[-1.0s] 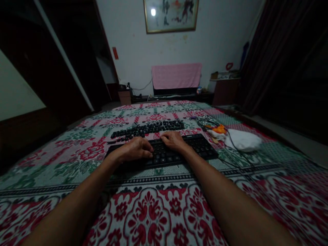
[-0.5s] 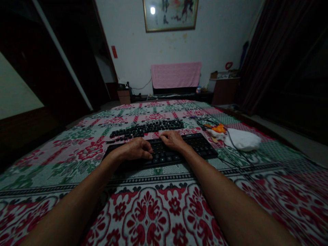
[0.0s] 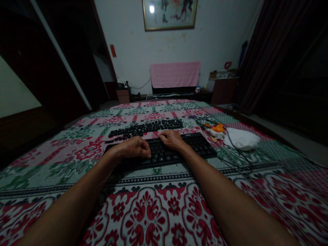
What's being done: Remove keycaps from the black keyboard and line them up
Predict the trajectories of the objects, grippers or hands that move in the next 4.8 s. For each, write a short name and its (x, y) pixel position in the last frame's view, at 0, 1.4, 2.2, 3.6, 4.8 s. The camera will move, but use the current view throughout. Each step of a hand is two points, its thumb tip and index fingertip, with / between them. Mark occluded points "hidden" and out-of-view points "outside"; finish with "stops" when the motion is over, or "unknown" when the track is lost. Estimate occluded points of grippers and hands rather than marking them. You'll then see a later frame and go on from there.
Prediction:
right hand: (161, 135)/(159, 138) (161, 136)/(159, 138) (160, 136)/(160, 138) (154, 157)/(152, 141) (153, 157)/(152, 142)

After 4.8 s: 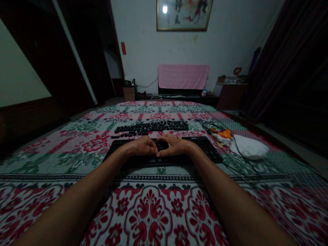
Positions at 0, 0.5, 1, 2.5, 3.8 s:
left hand: (157, 153)/(155, 156) (157, 153)/(155, 156) (156, 153)/(155, 156) (131, 140)/(133, 139) (132, 140)/(133, 139)
right hand: (159, 157)/(158, 141) (158, 156)/(157, 141) (158, 158)/(158, 145) (157, 155)/(156, 151) (160, 150)/(158, 148)

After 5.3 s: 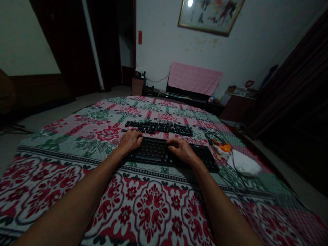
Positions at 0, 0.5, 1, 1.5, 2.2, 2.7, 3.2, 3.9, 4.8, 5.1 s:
right hand: (170, 147)/(167, 143) (170, 148)/(168, 144) (168, 150)/(166, 145) (167, 153)/(164, 149) (167, 155)/(162, 151) (166, 158)/(162, 154) stops

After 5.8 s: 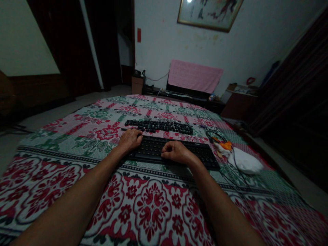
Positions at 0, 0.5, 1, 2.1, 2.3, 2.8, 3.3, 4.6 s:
right hand: (163, 156)/(164, 154) (164, 155)/(160, 154) (161, 156)/(160, 156) (174, 147)/(170, 146) (170, 150)/(168, 148) (164, 155)/(163, 156) (166, 154)/(163, 155) (165, 149)/(162, 149)

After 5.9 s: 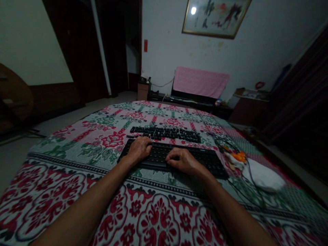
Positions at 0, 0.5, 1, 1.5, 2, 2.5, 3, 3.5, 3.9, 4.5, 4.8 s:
left hand: (150, 146)/(152, 144) (151, 146)/(151, 143) (151, 146)/(151, 143) (150, 146)/(151, 144) (150, 146)/(151, 143) (151, 146)/(151, 143) (151, 146)/(151, 143) (147, 143)/(149, 141) (134, 138)/(135, 137) (133, 138)/(134, 136) (138, 138)/(139, 136)
right hand: (170, 162)/(167, 162) (172, 159)/(170, 158) (169, 162)/(167, 161) (168, 162)/(166, 162) (169, 162)/(165, 161) (169, 161)/(164, 159) (169, 161)/(163, 161) (168, 153)/(162, 152) (161, 139)/(158, 137) (161, 139)/(160, 139) (163, 138)/(163, 137)

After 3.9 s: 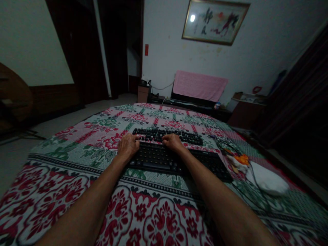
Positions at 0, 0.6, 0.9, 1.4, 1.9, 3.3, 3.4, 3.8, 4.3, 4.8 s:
small black keycap: hidden (163, 141) (165, 140) (168, 156) (166, 160) (165, 161) (165, 161) (167, 161) stops
left hand: (138, 140)/(139, 138) (136, 140)/(137, 138) (141, 140)/(142, 137) (156, 145)/(155, 143) (160, 146)/(160, 145) (160, 146)/(160, 145) (160, 146)/(160, 144) (160, 146)/(160, 144) (164, 162)/(166, 160) (166, 163)/(166, 161)
right hand: (164, 141)/(161, 139) (164, 141)/(163, 141) (167, 140)/(166, 139) (170, 160)/(167, 157) (169, 162)/(166, 161) (167, 164)/(166, 162) (167, 164)/(166, 163) (170, 164)/(166, 161) (170, 163)/(167, 161) (173, 162)/(168, 160)

